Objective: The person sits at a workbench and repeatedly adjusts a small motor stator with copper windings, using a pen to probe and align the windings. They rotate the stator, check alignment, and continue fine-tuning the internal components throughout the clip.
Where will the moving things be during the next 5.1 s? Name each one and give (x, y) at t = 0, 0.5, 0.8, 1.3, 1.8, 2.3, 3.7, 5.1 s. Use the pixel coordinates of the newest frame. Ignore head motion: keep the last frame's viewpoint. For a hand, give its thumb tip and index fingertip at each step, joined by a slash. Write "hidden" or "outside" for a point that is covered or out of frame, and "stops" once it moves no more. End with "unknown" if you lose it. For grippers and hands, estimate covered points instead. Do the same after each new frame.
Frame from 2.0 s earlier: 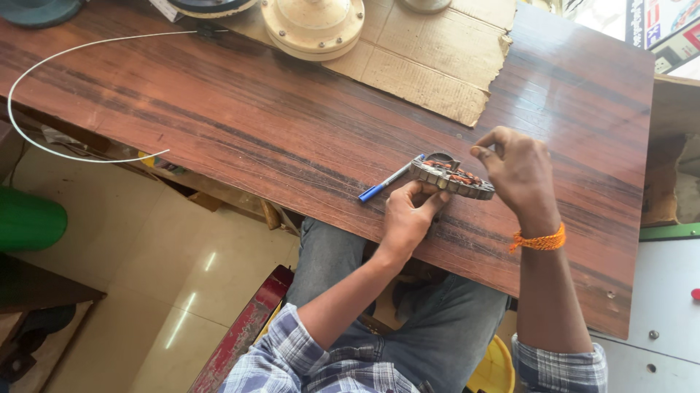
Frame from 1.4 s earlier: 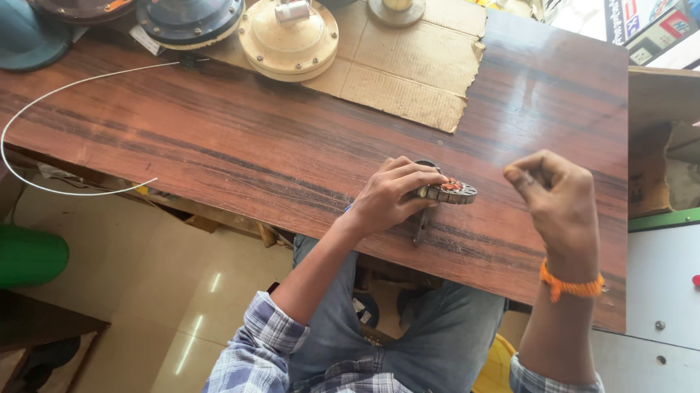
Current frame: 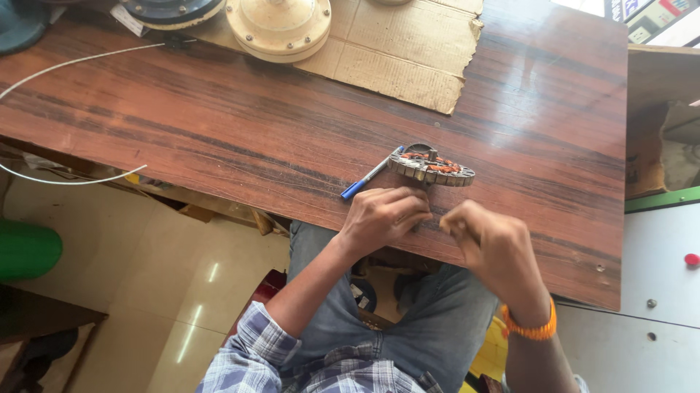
motor stator with copper windings: (432, 168) (418, 169) (424, 170) (436, 174) (436, 173) (439, 172) (427, 172) (434, 168)
left hand: (430, 218)/(424, 209) (419, 192)/(413, 189) (420, 190)/(414, 188) (425, 186)/(439, 158) (424, 187)/(441, 161) (426, 193)/(446, 166) (423, 188)/(416, 187) (424, 213)/(445, 205)
right hand: (449, 226)/(449, 220) (434, 151)/(439, 149) (458, 138)/(464, 136) (494, 152)/(497, 156) (439, 213)/(438, 208) (437, 232)/(432, 226) (454, 144)/(459, 140) (441, 233)/(436, 229)

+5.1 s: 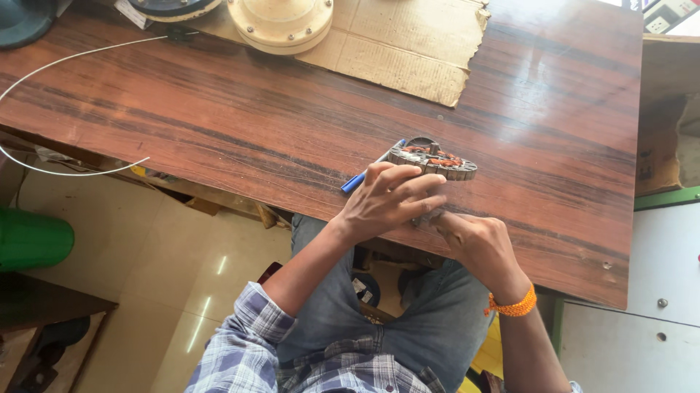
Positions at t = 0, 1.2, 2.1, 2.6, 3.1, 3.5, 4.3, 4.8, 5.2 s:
thin copper wire: hidden hidden hidden (443, 182) hidden hidden (443, 143) (466, 139) hidden
left hand: (423, 206)/(444, 199) (421, 179)/(417, 178) (422, 182)/(444, 157) (424, 184)/(445, 158) (424, 190)/(442, 165) (416, 214)/(415, 210) (427, 178)/(424, 182) (424, 188)/(421, 164) (431, 185)/(440, 159)
right hand: (440, 227)/(435, 224) (455, 136)/(462, 134) (454, 195)/(449, 185) (454, 193)/(449, 183) (438, 224)/(429, 218) (446, 237)/(438, 229) (454, 130)/(457, 125) (491, 124)/(497, 123) (509, 163)/(511, 163)

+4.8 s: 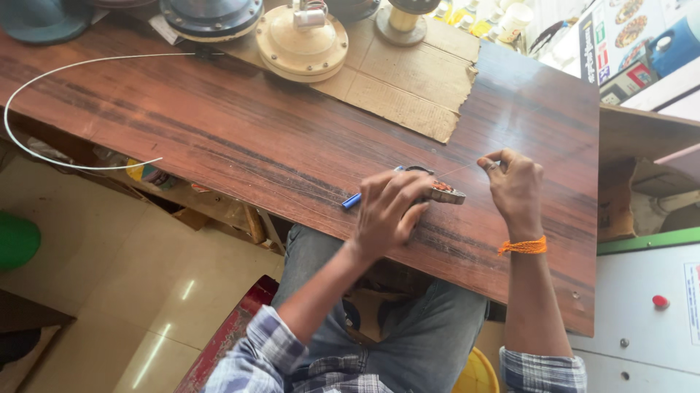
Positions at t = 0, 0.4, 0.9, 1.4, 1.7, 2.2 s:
left hand: (426, 204)/(425, 181) (429, 203)/(439, 181) (429, 200)/(440, 178) (411, 229)/(423, 221) (418, 225)/(414, 219) (415, 205)/(411, 204)
right hand: (481, 158)/(486, 157) (499, 188)/(500, 188) (421, 238)/(419, 236) (419, 268)/(421, 265) (451, 241)/(454, 236) (437, 164)/(440, 163)

